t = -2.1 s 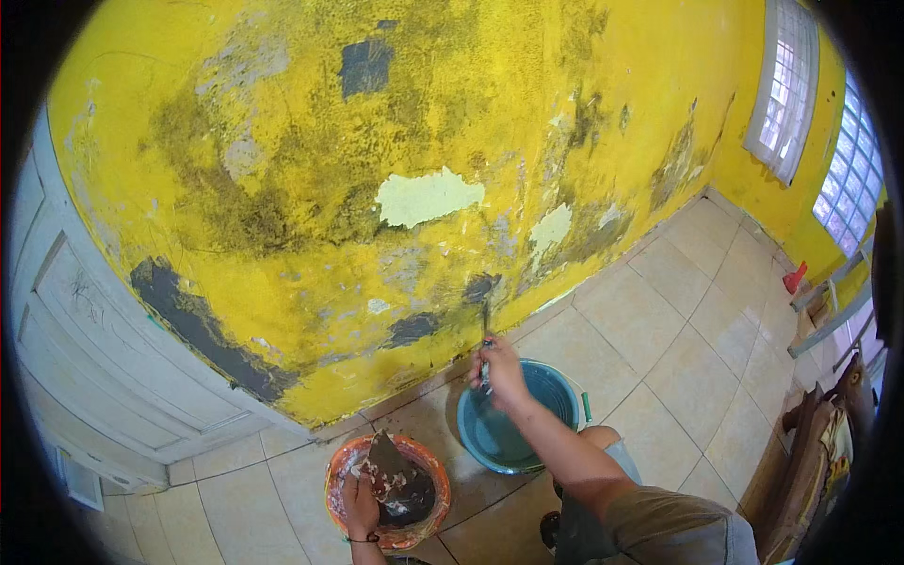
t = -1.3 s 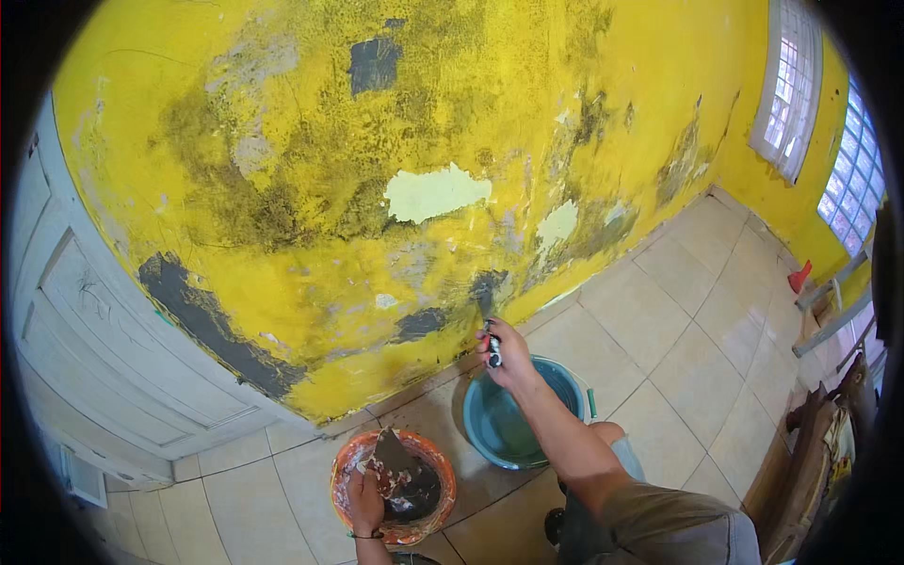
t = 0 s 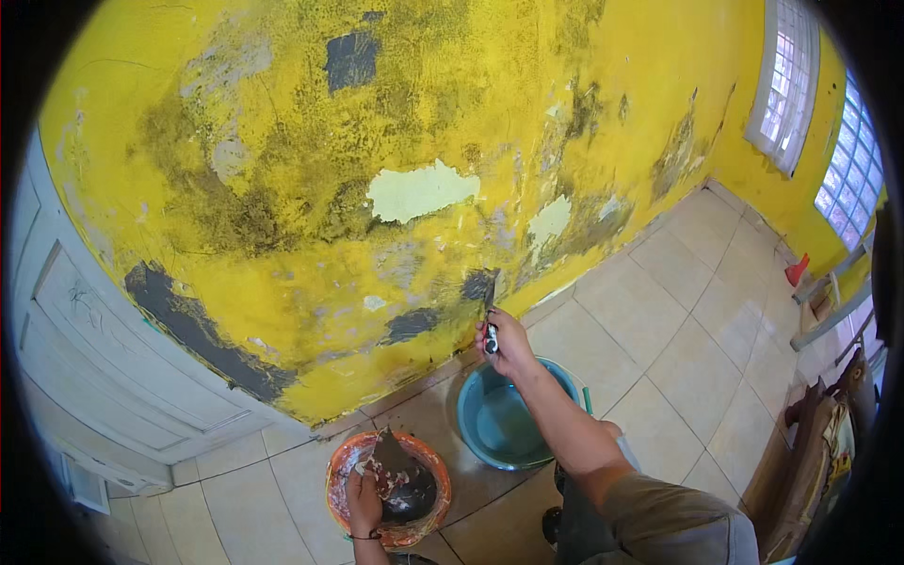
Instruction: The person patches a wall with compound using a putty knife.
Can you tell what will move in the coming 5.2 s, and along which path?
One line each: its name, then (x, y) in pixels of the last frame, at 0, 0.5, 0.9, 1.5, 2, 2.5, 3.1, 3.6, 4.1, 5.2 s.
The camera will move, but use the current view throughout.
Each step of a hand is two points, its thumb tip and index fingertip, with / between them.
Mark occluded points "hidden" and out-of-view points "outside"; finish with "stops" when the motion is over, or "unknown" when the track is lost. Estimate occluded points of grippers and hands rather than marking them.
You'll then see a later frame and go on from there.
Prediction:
narrow putty knife with black and red handle: (490, 311) (503, 325) (469, 338) (494, 367) (485, 317) (453, 402) (476, 453) (516, 339) (455, 312) (440, 394)
left hand: (368, 470)/(375, 461) (365, 472)/(372, 468) (367, 473)/(376, 471) (357, 470)/(365, 452) (352, 468)/(362, 453) (357, 468)/(369, 453) (342, 469)/(346, 456) (340, 465)/(349, 456) (340, 468)/(346, 456) (339, 473)/(341, 456)
right hand: (489, 318)/(484, 311) (501, 330)/(494, 318) (480, 342)/(470, 332) (498, 389)/(484, 372) (488, 324)/(482, 315) (472, 423)/(449, 404) (503, 462)/(472, 448) (506, 348)/(508, 332) (444, 325)/(464, 307) (439, 409)/(431, 391)

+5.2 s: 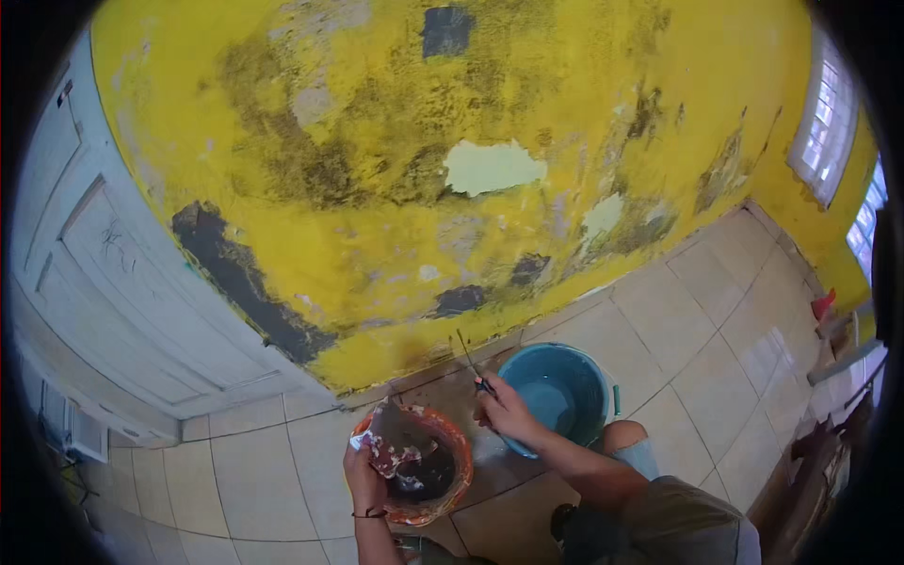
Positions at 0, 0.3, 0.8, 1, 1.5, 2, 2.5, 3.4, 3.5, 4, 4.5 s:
narrow putty knife with black and red handle: (477, 374) (478, 406) (457, 418) (450, 411) (441, 441) (486, 442) (452, 463) (381, 378) (354, 348) (365, 336) (346, 313)
wide red-handled scraper: (391, 439) (387, 438) (384, 433) (382, 434) (383, 446) (357, 443) (390, 437) (381, 447) stops
left hand: (363, 444)/(368, 427) (362, 441)/(368, 424) (361, 441)/(366, 428) (360, 440)/(364, 427) (358, 443)/(364, 429) (339, 451)/(343, 438) (387, 458)/(375, 439) (369, 454)/(374, 451) (364, 455)/(368, 448) stops
right hand: (474, 389)/(468, 371) (492, 422)/(480, 406) (474, 432)/(458, 427) (465, 418)/(451, 416) (444, 437)/(441, 450) (489, 452)/(482, 446) (457, 454)/(448, 452) (396, 391)/(375, 366) (380, 362)/(348, 338) (399, 350)/(363, 334) (381, 332)/(344, 313)

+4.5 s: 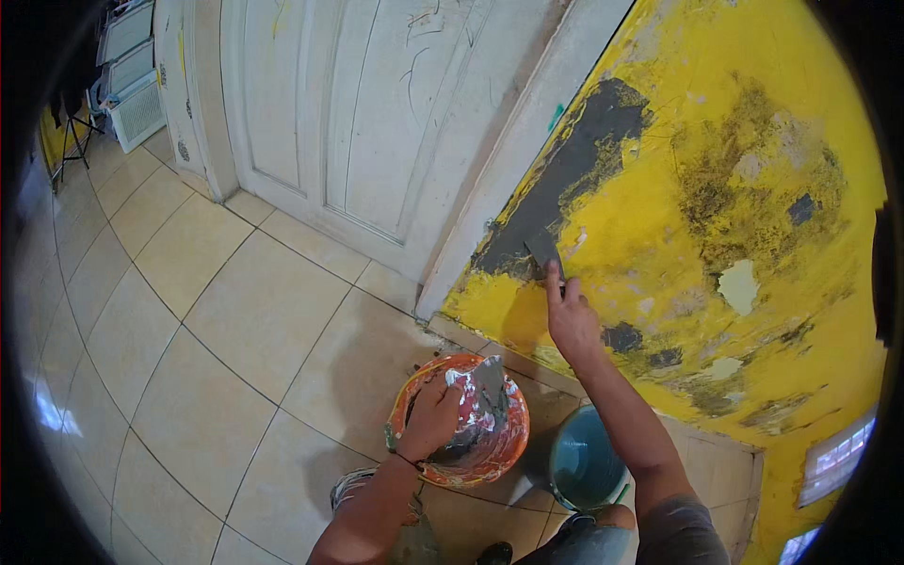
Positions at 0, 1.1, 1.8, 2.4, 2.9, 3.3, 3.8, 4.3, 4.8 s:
narrow putty knife with black and red handle: (552, 268) (520, 422) (537, 276) (534, 273) (534, 393) (531, 427) (538, 442) (553, 456) (571, 483)
wide red-handled scraper: (482, 391) (484, 376) (470, 388) (476, 390) (469, 385) (459, 389) (466, 360) (461, 317) (489, 267)
left hand: (458, 386)/(464, 381) (471, 396)/(478, 372) (452, 389)/(450, 398) (460, 390)/(452, 401) (444, 378)/(460, 367) (432, 375)/(449, 367) (436, 364)/(446, 352) (458, 319)/(460, 315) (481, 253)/(486, 254)
right hand: (560, 307)/(554, 267) (538, 420)/(514, 409) (555, 308)/(543, 274) (538, 316)/(540, 276) (538, 414)/(540, 378) (546, 447)/(533, 419) (537, 455)/(534, 426) (555, 475)/(554, 447) (569, 502)/(571, 479)

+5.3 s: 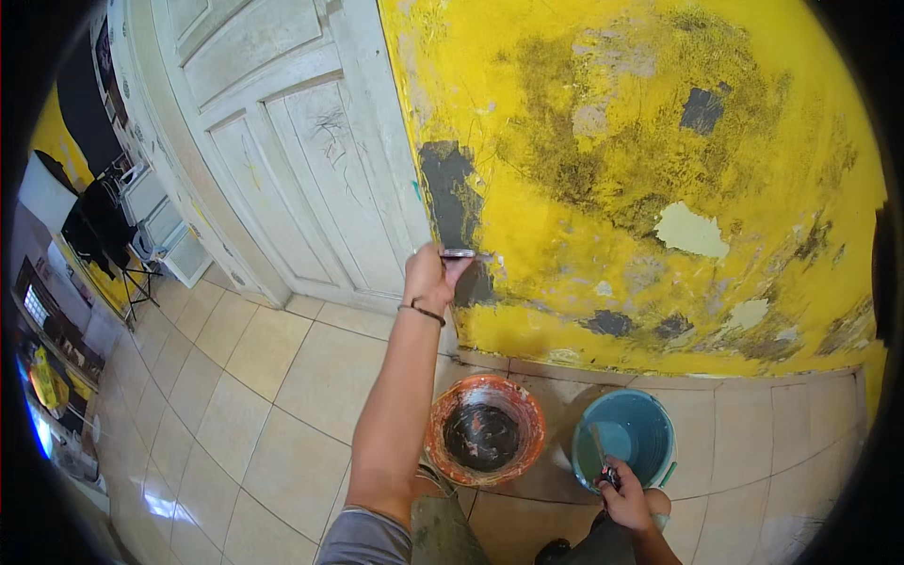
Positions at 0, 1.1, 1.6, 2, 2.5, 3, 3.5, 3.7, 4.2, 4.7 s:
narrow putty knife with black and red handle: (606, 468) (548, 418) (544, 428) (555, 416) (590, 427) (592, 466) (599, 474) (600, 476) (590, 484) (601, 484)
wide red-handled scraper: (458, 256) (495, 382) (499, 394) (491, 412) (468, 373) (455, 300) (461, 275) (459, 238) (460, 329) (466, 288)
left hand: (438, 247)/(444, 247) (484, 399)/(491, 378) (477, 418)/(491, 394) (467, 412)/(480, 394) (446, 379)/(462, 366) (448, 298)/(452, 298) (452, 259)/(460, 259) (443, 224)/(453, 225) (458, 326)/(461, 325) (467, 284)/(472, 285)
right hand: (601, 484)/(603, 464) (562, 421)/(547, 414) (565, 424)/(543, 419) (573, 434)/(555, 406) (605, 448)/(589, 427) (609, 484)/(597, 462) (613, 493)/(606, 471) (612, 493)/(605, 471) (606, 503)/(602, 480) (612, 507)/(610, 482)

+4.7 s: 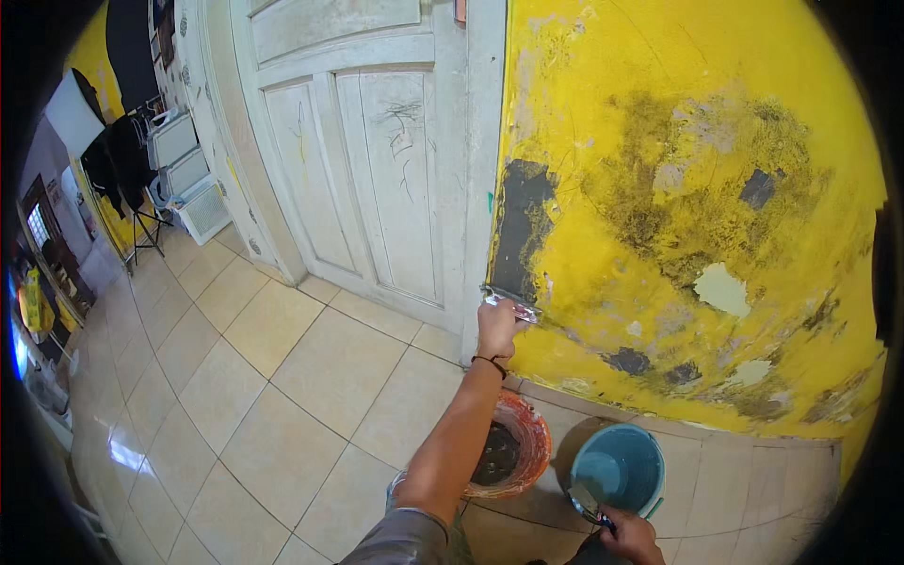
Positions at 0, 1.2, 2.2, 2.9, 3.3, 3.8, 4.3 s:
narrow putty knife with black and red handle: (597, 511) (597, 495) (559, 454) (568, 336) (553, 407) (595, 447) (598, 486)
wide red-handled scraper: (511, 305) (512, 347) (519, 410) (517, 403) (502, 396) (482, 361) (514, 264)
left hand: (513, 302)/(518, 303) (490, 357)/(498, 339) (492, 437)/(513, 413) (501, 413)/(509, 407) (478, 392)/(490, 385) (469, 367)/(479, 357) (505, 250)/(512, 252)
right hand: (605, 534)/(606, 510) (603, 514)/(600, 494) (579, 460)/(563, 453) (583, 357)/(567, 333) (576, 420)/(551, 393) (607, 468)/(599, 442) (605, 505)/(601, 483)

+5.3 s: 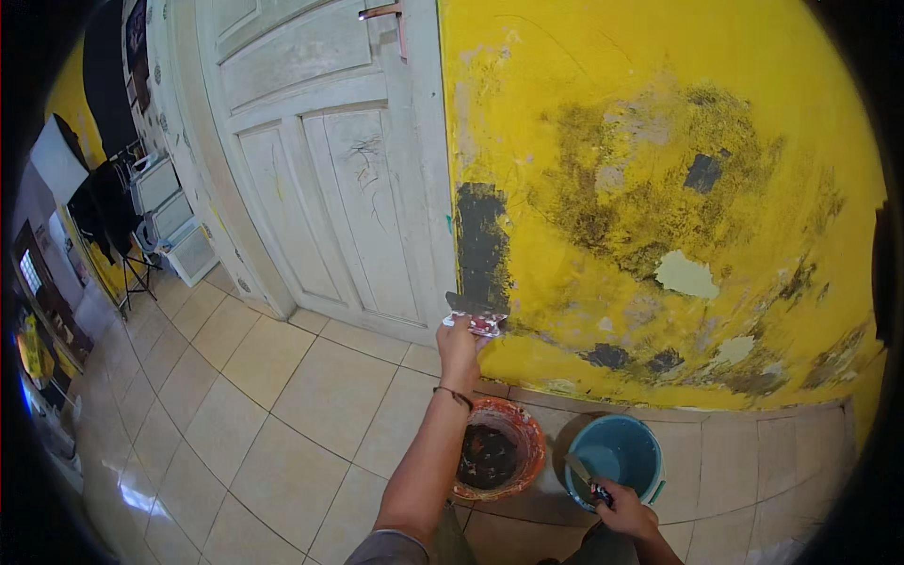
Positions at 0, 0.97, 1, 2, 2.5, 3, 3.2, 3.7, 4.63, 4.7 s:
narrow putty knife with black and red handle: (592, 484) (602, 484) (603, 486) (601, 496) (606, 496) (607, 494) (600, 471) (508, 251) stops
wide red-handled scraper: (476, 315) (486, 204) (483, 201) (484, 341) (492, 299) (494, 234) (465, 235) (474, 422) (473, 414) (475, 414)
left hand: (469, 314)/(474, 312) (468, 205)/(477, 204) (466, 202)/(475, 200) (485, 339)/(482, 337) (493, 297)/(488, 296) (493, 234)/(490, 235) (460, 247)/(461, 243) (460, 428)/(458, 423) stops
right hand: (601, 504)/(599, 483) (611, 505)/(609, 485) (611, 505)/(609, 485) (613, 512)/(613, 491) (615, 512)/(615, 490) (613, 511)/(613, 489) (606, 491)/(606, 466) (522, 293)/(512, 251) (513, 296)/(512, 253) (512, 297)/(510, 255)

